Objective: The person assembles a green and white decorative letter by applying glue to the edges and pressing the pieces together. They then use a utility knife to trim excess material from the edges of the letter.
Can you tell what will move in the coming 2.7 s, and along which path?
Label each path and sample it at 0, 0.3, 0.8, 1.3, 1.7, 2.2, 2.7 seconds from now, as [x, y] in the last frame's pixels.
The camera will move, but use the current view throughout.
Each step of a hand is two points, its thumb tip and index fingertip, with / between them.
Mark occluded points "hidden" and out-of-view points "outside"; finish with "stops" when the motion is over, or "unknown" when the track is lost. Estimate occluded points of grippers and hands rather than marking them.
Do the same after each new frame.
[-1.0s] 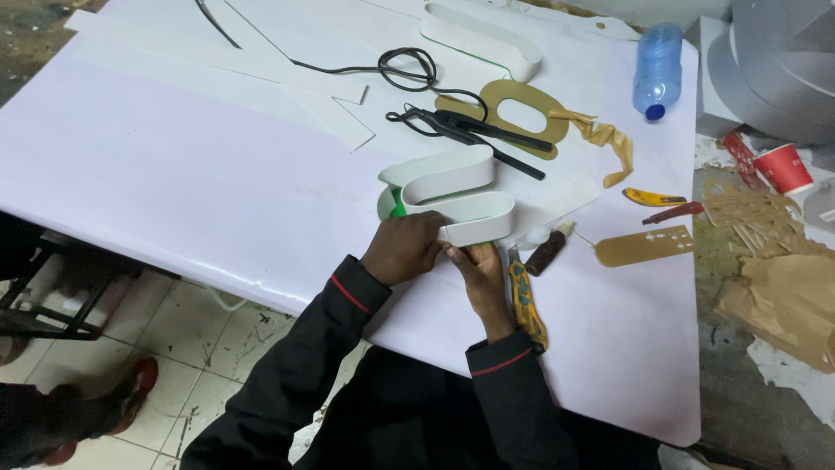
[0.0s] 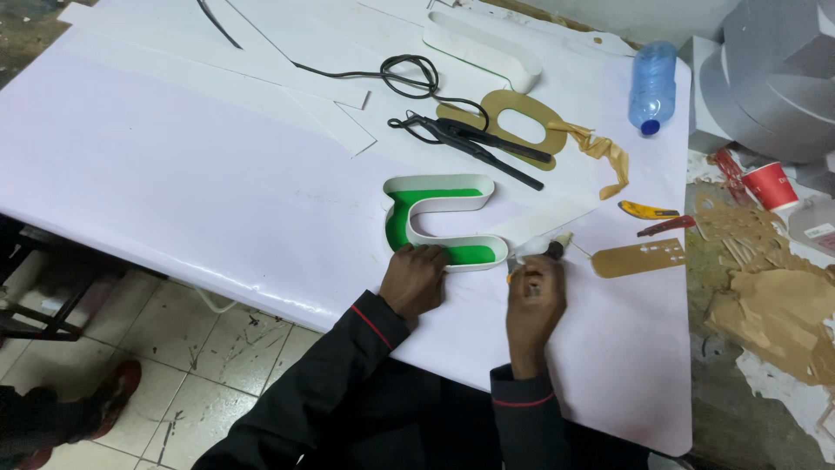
green and white letter shell: [437, 222] [439, 226] [450, 233] [470, 228] [474, 222] [472, 231] [472, 223]
white plastic glue bottle: [534, 247] [535, 247] [523, 250] [496, 243] [498, 238] [518, 270] [490, 256]
left hand: [443, 273]/[441, 266] [435, 277]/[435, 268] [433, 275]/[431, 272] [442, 263]/[435, 254] [441, 257]/[425, 242] [440, 257]/[420, 248] [441, 253]/[417, 244]
right hand: [514, 265]/[513, 263] [531, 258]/[544, 243] [510, 252]/[523, 242] [489, 244]/[501, 232] [488, 241]/[489, 242] [509, 278]/[522, 267] [478, 262]/[482, 253]

